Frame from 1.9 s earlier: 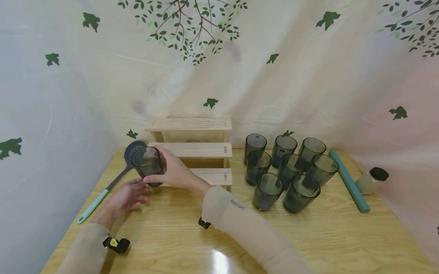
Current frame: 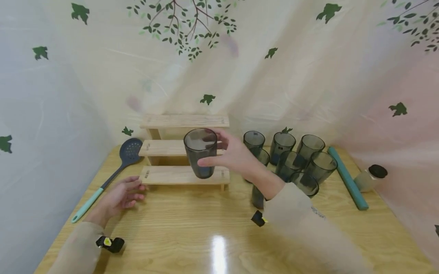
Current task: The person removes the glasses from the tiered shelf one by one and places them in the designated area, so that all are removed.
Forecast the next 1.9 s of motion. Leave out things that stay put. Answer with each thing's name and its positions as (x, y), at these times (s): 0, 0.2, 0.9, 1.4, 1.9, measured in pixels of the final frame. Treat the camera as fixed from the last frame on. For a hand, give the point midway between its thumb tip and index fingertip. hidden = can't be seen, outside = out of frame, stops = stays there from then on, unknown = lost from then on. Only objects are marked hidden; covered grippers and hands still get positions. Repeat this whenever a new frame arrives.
dark smoky glass tumbler: (201, 152) (222, 149) (317, 154) (349, 173) (336, 192)
right hand: (202, 145) (223, 141) (322, 146) (353, 169) (340, 187)

